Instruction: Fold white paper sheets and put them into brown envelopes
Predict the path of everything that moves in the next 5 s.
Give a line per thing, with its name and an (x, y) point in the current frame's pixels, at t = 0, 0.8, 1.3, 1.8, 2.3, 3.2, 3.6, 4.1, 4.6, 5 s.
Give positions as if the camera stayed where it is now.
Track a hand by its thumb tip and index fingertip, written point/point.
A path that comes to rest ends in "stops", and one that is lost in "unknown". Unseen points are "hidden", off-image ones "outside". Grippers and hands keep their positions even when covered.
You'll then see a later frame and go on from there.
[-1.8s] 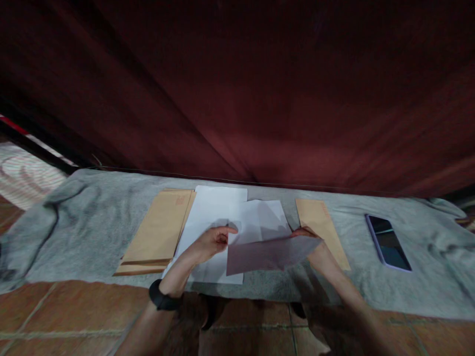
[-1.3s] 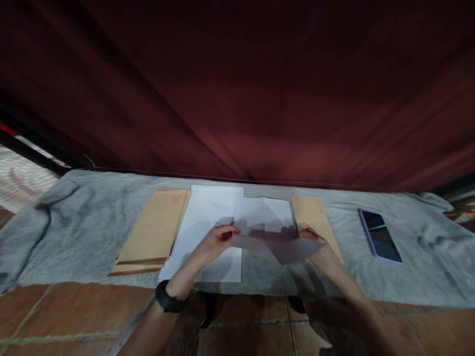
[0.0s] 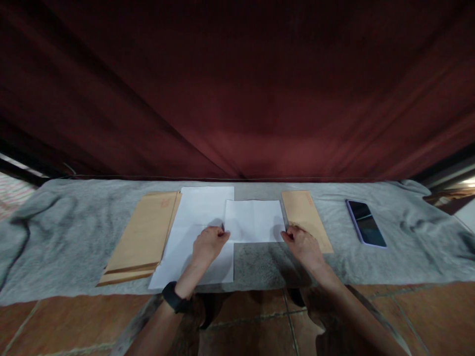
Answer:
folded white paper sheet: (254, 222) (259, 221) (260, 221) (259, 221) (262, 218) (264, 218) stops
single brown envelope: (306, 220) (306, 220) (306, 220) (306, 220) (306, 220) (306, 220) (306, 220) (306, 220) (321, 221) (327, 222)
left hand: (227, 234)/(224, 244) (233, 229)/(230, 234) (180, 229)/(178, 215) (168, 228)/(168, 215) (232, 242)/(241, 233) (226, 236)/(230, 232) (231, 236)/(238, 230) (264, 245)/(277, 229) (259, 240)/(276, 229) (264, 241)/(276, 229)
right hand: (284, 234)/(287, 239) (291, 235)/(293, 238) (291, 235)/(292, 239) (291, 234)/(291, 238) (289, 232)/(291, 236) (289, 230)/(291, 237) (288, 226)/(289, 229) (311, 224)/(320, 220) (334, 220)/(333, 220) (305, 227)/(304, 212)

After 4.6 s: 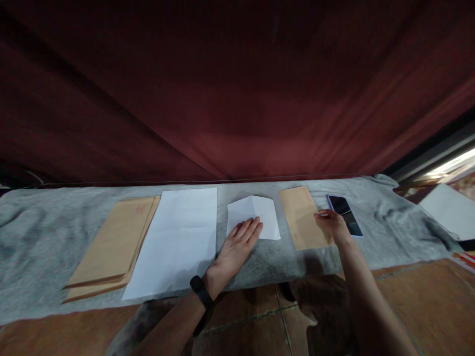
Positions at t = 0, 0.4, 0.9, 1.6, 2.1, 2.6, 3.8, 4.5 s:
folded white paper sheet: (253, 218) (251, 218) (255, 203) (251, 224) (251, 223) (252, 223) stops
left hand: (245, 240)/(261, 227) (249, 240)/(261, 227) (243, 228)/(258, 215) (237, 246)/(249, 234) (245, 251)/(256, 236) (249, 248)/(261, 238) (258, 259)/(263, 240) (249, 269)/(241, 244)
right hand: (316, 215)/(316, 215) (288, 224)/(287, 209) (288, 222)/(276, 204) (284, 240)/(267, 227) (280, 242)/(267, 224) (274, 239)/(267, 226) (263, 261)/(262, 238) (273, 265)/(274, 241)

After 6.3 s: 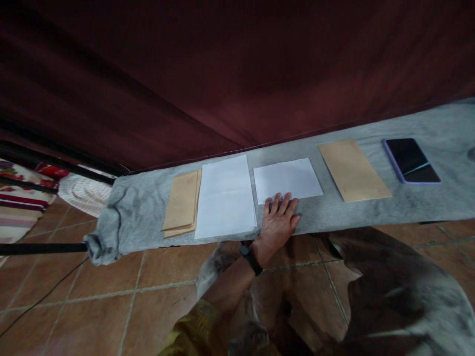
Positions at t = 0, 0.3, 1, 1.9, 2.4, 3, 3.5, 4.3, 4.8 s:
left hand: (295, 219)/(294, 203) (295, 219)/(294, 202) (294, 218)/(292, 200) (279, 217)/(264, 202) (292, 217)/(290, 199) (284, 217)/(274, 198) (276, 209)/(275, 196) (282, 216)/(279, 198) (280, 215)/(283, 199)

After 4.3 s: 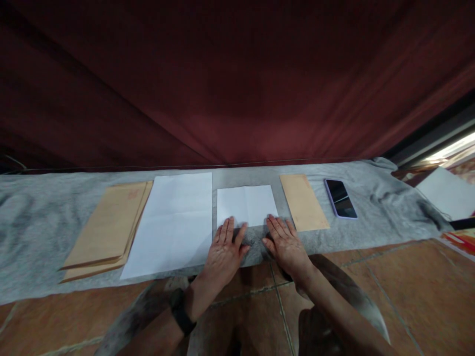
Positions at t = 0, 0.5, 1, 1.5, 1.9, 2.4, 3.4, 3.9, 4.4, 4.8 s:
left hand: (244, 245)/(243, 225) (242, 244)/(247, 226) (244, 245)/(247, 228) (245, 246)/(247, 229) (245, 245)/(247, 229) (244, 247)/(242, 228) (241, 246)/(232, 229) (248, 246)/(238, 227) (243, 243)/(227, 229) (254, 235)/(252, 220)
right hand: (264, 240)/(263, 221) (250, 243)/(248, 226) (252, 245)/(248, 228) (252, 244)/(248, 228) (252, 244)/(248, 227) (256, 243)/(254, 226) (267, 247)/(267, 226) (265, 239)/(266, 221) (272, 239)/(277, 221) (276, 237)/(279, 220)

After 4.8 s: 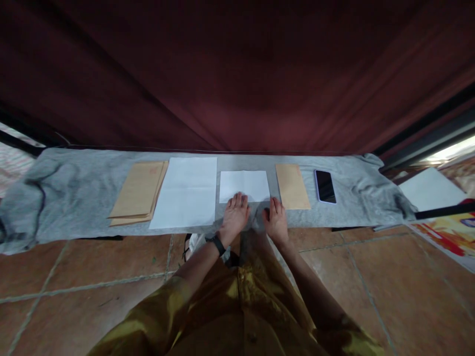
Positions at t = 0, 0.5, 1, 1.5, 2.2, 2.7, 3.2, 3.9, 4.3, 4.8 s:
folded white paper sheet: (244, 186) (244, 186) (243, 182) (238, 188) (242, 199) stops
left hand: (248, 209)/(247, 198) (241, 204)/(247, 197) (237, 202)/(240, 192) (214, 207)/(214, 194) (222, 212)/(227, 207) (227, 204)/(225, 208) (227, 203)/(227, 205) (227, 203)/(226, 204) (226, 203)/(224, 198) (251, 221)/(250, 207)
right hand: (265, 212)/(268, 199) (267, 197)/(264, 196) (251, 192)/(246, 196) (260, 205)/(249, 196) (262, 213)/(257, 209) (260, 206)/(260, 207) (260, 205)/(261, 205) (260, 206)/(258, 195) stops

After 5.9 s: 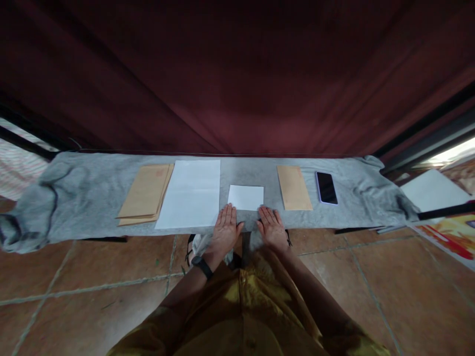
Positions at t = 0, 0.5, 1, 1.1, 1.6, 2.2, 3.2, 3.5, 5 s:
left hand: (242, 224)/(236, 208) (254, 225)/(253, 210) (251, 225)/(252, 213) (251, 224)/(252, 212) (252, 223)/(251, 210) (245, 214)/(240, 202) (243, 204)/(241, 191) (243, 204)/(242, 191) (238, 210)/(242, 198)
right hand: (258, 223)/(257, 210) (262, 223)/(259, 211) (251, 214)/(248, 203) (251, 210)/(249, 200) (255, 203)/(255, 193) (255, 203)/(255, 193) (250, 204)/(250, 195) (247, 208)/(248, 198) (263, 223)/(260, 211)

